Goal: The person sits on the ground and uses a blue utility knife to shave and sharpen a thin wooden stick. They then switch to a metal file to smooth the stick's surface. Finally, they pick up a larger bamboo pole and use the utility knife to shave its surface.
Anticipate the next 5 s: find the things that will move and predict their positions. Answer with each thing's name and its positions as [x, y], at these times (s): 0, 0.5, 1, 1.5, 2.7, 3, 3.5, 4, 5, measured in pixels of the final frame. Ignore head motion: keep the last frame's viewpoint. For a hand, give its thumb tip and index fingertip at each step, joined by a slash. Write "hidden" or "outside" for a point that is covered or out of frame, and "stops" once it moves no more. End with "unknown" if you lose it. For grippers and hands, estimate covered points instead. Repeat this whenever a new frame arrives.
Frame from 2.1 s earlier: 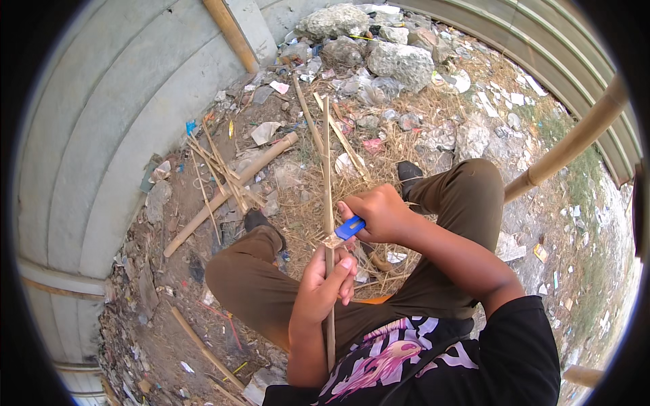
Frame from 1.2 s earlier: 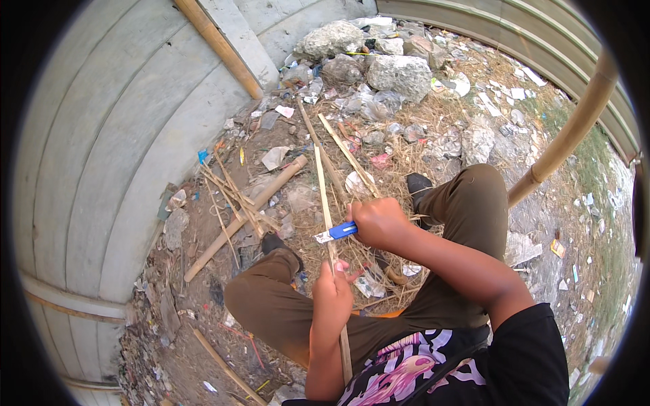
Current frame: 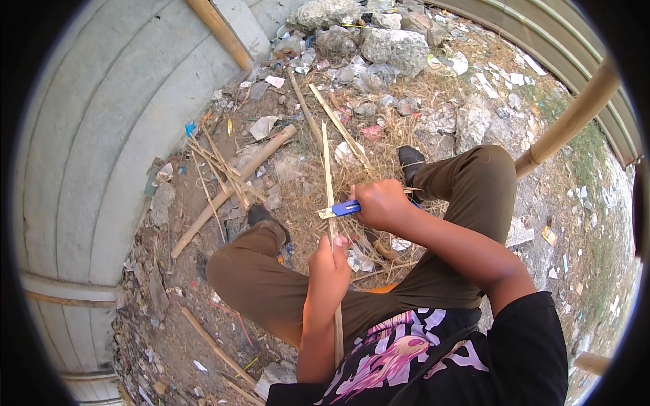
flat split bamboo strip: [333, 235] [333, 238] [338, 239] [333, 240] [334, 243] [339, 242] [345, 248] [332, 248] [357, 257]
blue utility knife: [347, 208] [348, 172] [350, 196] [349, 205] [349, 219] [352, 208] [365, 153] [347, 203] [391, 123]
left hand: [339, 239]/[343, 241] [342, 245]/[346, 246] [342, 245]/[345, 244] [338, 247]/[339, 247] [339, 246]/[342, 247] [343, 248]/[343, 251] [349, 253]/[347, 260] [341, 251]/[343, 260] [358, 267]/[356, 271]
right hand: [355, 203]/[361, 201] [365, 168]/[368, 168] [360, 193]/[368, 192] [359, 201]/[360, 198] [361, 220]/[370, 218] [364, 207]/[369, 206] [372, 161]/[377, 161] [355, 204]/[360, 201] [394, 132]/[402, 139]

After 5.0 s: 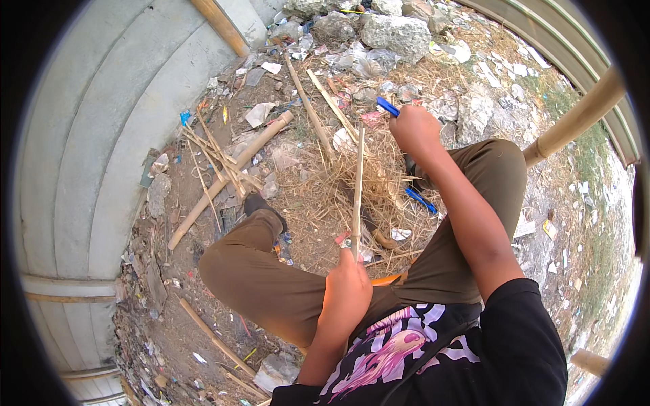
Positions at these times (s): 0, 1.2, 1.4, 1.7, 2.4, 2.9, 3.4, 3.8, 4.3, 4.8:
flat split bamboo strip: [355, 249] [335, 240] [360, 247] [328, 237] [356, 244] [331, 233] [330, 237] [325, 228] [365, 237] [339, 231]
blue utility knife: [391, 109] [343, 164] [398, 102] [371, 152] [374, 112] [349, 199] [354, 188] [345, 177] [398, 72] [362, 224]
left hand: [357, 260]/[354, 263] [342, 244]/[348, 260] [367, 260]/[368, 275] [334, 255]/[346, 270] [364, 267]/[368, 280] [332, 265]/[347, 285] [333, 261]/[343, 284] [327, 259]/[337, 283] [364, 266]/[369, 288] [340, 257]/[353, 276]
right hand: [394, 119]/[402, 126] [353, 160]/[358, 158] [400, 113]/[407, 121] [366, 149]/[375, 159] [383, 123]/[391, 125] [337, 184]/[346, 193] [346, 163]/[359, 174] [343, 149]/[354, 163] [389, 71]/[390, 91] [351, 209]/[360, 222]

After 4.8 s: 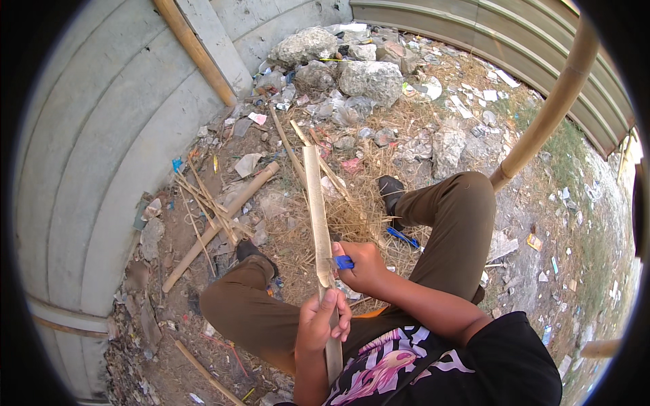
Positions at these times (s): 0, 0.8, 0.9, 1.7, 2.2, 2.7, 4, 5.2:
flat split bamboo strip: [324, 269] [311, 272] [350, 275] [320, 274] [315, 275] [333, 277] [333, 281] [309, 264]
blue utility knife: [345, 262] [325, 242] [371, 159] [332, 241] [328, 245] [342, 195] [341, 229] [337, 251]
left hand: [327, 290]/[340, 307] [313, 287]/[328, 303] [351, 295]/[361, 312] [326, 287]/[337, 304] [318, 288]/[330, 305] [336, 290]/[345, 309] [334, 297]/[344, 316] [314, 284]/[327, 296]
right hand: [334, 250]/[343, 261] [329, 214]/[334, 227] [366, 163]/[361, 179] [328, 225]/[335, 240] [324, 232]/[332, 245] [345, 189]/[348, 207] [330, 215]/[336, 228] [327, 252]/[331, 259]

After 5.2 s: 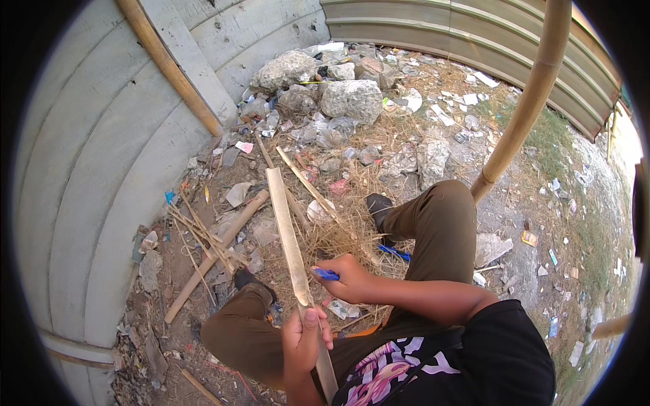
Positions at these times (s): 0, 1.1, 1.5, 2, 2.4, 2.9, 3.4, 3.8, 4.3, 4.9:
flat split bamboo strip: [301, 289] [273, 287] [272, 287] [282, 312] [250, 289] [285, 305] [291, 317] [304, 305] [290, 313] [173, 303]
blue utility knife: [328, 274] [287, 260] [314, 257] [366, 276] [389, 283] stops
long dark metal blade with wooden handle: [343, 294] [343, 294] [343, 294] [343, 294] [343, 294] [320, 281] [279, 291] [288, 259] [308, 247] [287, 209]
left hand: [307, 308]/[321, 318] [276, 278]/[288, 291] [272, 279]/[285, 289] [283, 319]/[296, 324] [237, 257]/[248, 263] [282, 286]/[282, 287] [286, 299]/[280, 294] [298, 297]/[290, 289] [307, 358]/[301, 343] [122, 281]/[140, 305]
right hand: [318, 277]/[323, 282] [289, 256]/[297, 253] [301, 258]/[312, 264] [363, 264]/[367, 261] [360, 298]/[362, 294] [363, 295]/[366, 283] [326, 262]/[337, 269] [296, 273]/[299, 277] [295, 235]/[299, 245] [301, 239]/[318, 250]

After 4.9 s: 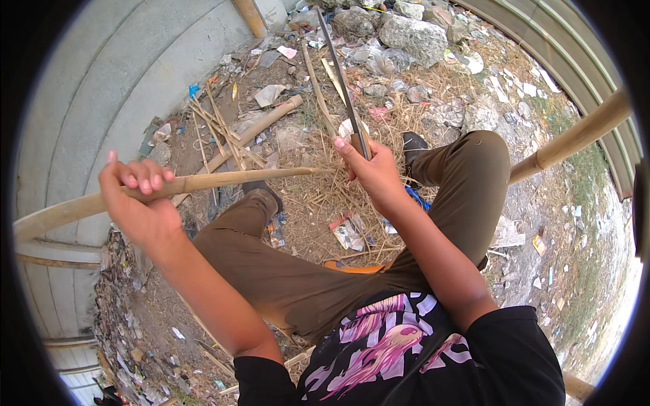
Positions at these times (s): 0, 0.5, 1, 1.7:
flat split bamboo strip: [168, 187] [177, 177] [193, 181] [206, 189]
long dark metal blade with wooden handle: [345, 96] [296, 163] [309, 165] [332, 131]
left hand: [111, 156]/[126, 187] [154, 147]/[159, 174] [166, 159]/[167, 185] [179, 186]/[177, 205]
right hand: [338, 144]/[353, 162] [322, 222]/[331, 229] [320, 216]/[326, 223] [315, 210]/[318, 219]

